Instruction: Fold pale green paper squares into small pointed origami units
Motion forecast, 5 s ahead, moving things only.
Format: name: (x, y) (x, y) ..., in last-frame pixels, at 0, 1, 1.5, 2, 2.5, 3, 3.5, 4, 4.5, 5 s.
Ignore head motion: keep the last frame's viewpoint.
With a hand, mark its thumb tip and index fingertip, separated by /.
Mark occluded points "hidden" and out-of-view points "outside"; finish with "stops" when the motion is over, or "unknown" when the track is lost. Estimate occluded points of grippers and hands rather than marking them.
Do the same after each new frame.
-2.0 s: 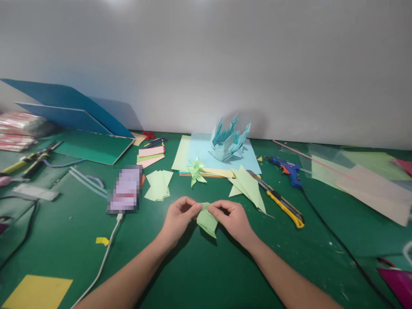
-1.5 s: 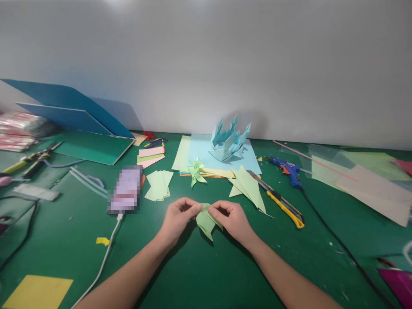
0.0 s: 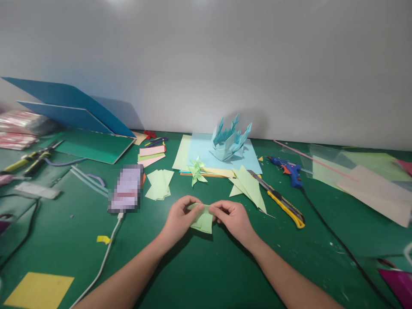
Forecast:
pale green folded origami paper: (203, 220) (208, 214) (208, 205) (202, 207) (206, 212) (206, 214) stops
left hand: (204, 206)/(200, 206) (202, 208)/(207, 206) (201, 206)/(205, 197) (201, 201)/(197, 199) (202, 205)/(204, 197) (203, 208)/(206, 205) (206, 211)/(209, 206) (204, 211)/(203, 207) (206, 210)/(195, 200) (204, 216)/(197, 204)
right hand: (209, 207)/(208, 214) (222, 195)/(221, 194) (208, 214)/(215, 203) (211, 214)/(205, 205) (212, 208)/(207, 207) (211, 208)/(208, 208) (210, 207)/(211, 208) (209, 207)/(212, 208) (209, 211)/(209, 206) (212, 216)/(212, 204)

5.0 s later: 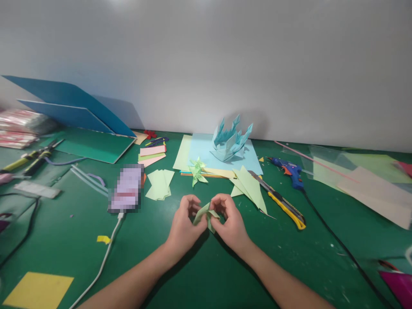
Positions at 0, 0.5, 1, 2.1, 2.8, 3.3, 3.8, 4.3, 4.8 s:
pale green folded origami paper: (206, 215) (206, 215) (206, 215) (198, 204) stops
left hand: (205, 216)/(198, 205) (203, 215)/(199, 205) (203, 215)/(201, 206) (201, 199)/(198, 199) (200, 200)/(199, 200) (203, 201)/(201, 201) (201, 200)/(203, 201) (202, 201)/(203, 203) (206, 204)/(207, 201)
right hand: (213, 216)/(213, 204) (214, 213)/(217, 205) (213, 216)/(217, 201) (210, 208)/(209, 208) (209, 210)/(207, 211) (212, 207)/(210, 211) (209, 212)/(203, 214) (208, 214)/(204, 220) (206, 215)/(203, 220)

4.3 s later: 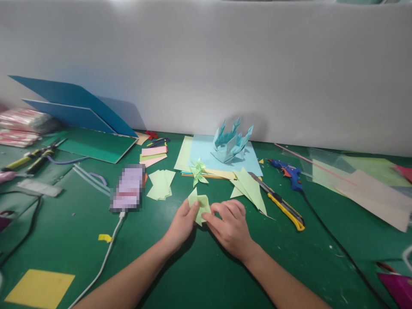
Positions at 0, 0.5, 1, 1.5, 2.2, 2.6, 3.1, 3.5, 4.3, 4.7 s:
left hand: (203, 200)/(204, 203) (207, 204)/(208, 201) (207, 206)/(206, 201) (208, 207)/(206, 201) (205, 201)/(207, 201) (208, 205)/(205, 202) (211, 208)/(203, 201) (207, 205)/(196, 196) (207, 206)/(203, 204) (203, 201)/(198, 201)
right hand: (209, 214)/(205, 219) (207, 214)/(204, 219) (206, 215)/(205, 215) (210, 214)/(209, 219) (217, 207)/(214, 197) (210, 209)/(210, 213) (210, 207)/(212, 218) (214, 203)/(208, 214) (211, 206)/(209, 215) (210, 207)/(207, 213)

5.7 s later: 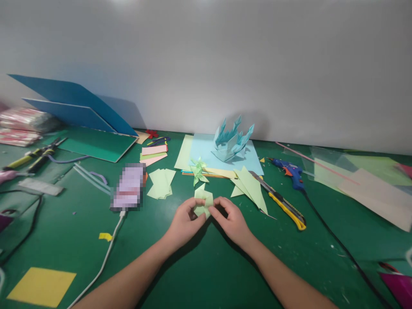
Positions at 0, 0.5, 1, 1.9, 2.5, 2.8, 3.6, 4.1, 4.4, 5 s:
pale green folded origami paper: (203, 202) (205, 202) (208, 208) (214, 215) (208, 201) (210, 205) (206, 209) stops
left hand: (208, 214)/(207, 206) (209, 213)/(207, 205) (210, 218)/(209, 205) (212, 228)/(220, 223) (204, 207)/(197, 196) (205, 211)/(201, 200) (191, 208)/(199, 217) (193, 214)/(202, 218) (202, 220)/(201, 218) (202, 213)/(200, 218)
right hand: (211, 207)/(213, 212) (212, 205)/(217, 215) (212, 205)/(223, 217) (220, 198)/(228, 213) (217, 201)/(216, 203) (214, 203)/(215, 203) (224, 208)/(209, 212) (217, 214)/(208, 216) (209, 218)/(206, 218) (210, 214)/(208, 219)

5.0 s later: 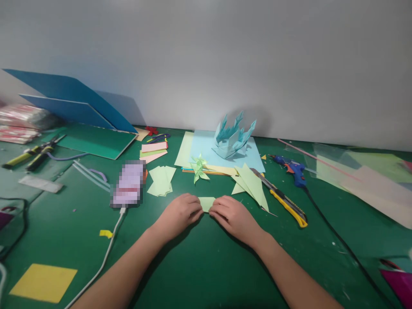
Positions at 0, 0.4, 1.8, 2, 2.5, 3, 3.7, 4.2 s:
left hand: (203, 210)/(201, 215) (200, 205)/(199, 211) (199, 203)/(199, 207) (200, 202)/(201, 207) (195, 205)/(200, 211) (197, 207)/(197, 213) (200, 205)/(202, 203) (200, 206)/(200, 203)
right hand: (211, 212)/(209, 216) (213, 205)/(212, 213) (214, 204)/(214, 210) (214, 205)/(214, 211) (213, 206)/(214, 212) (213, 205)/(214, 211) (213, 204)/(205, 196) (210, 199)/(206, 202)

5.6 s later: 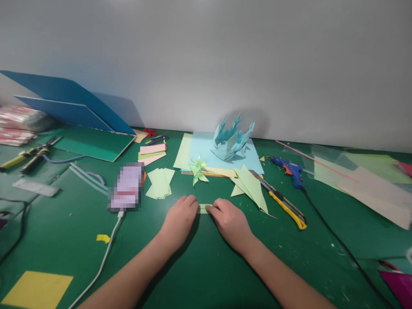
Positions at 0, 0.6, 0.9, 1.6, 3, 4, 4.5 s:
left hand: (194, 207)/(195, 215) (198, 210)/(200, 215) (198, 213)/(204, 215) (200, 213)/(205, 212) (199, 209)/(208, 210) (200, 207)/(203, 214) (201, 207)/(206, 214)
right hand: (208, 208)/(210, 216) (209, 208)/(209, 214) (212, 208)/(210, 211) (215, 206)/(212, 210) (223, 208)/(212, 208) (211, 206)/(211, 212) (212, 207)/(211, 211)

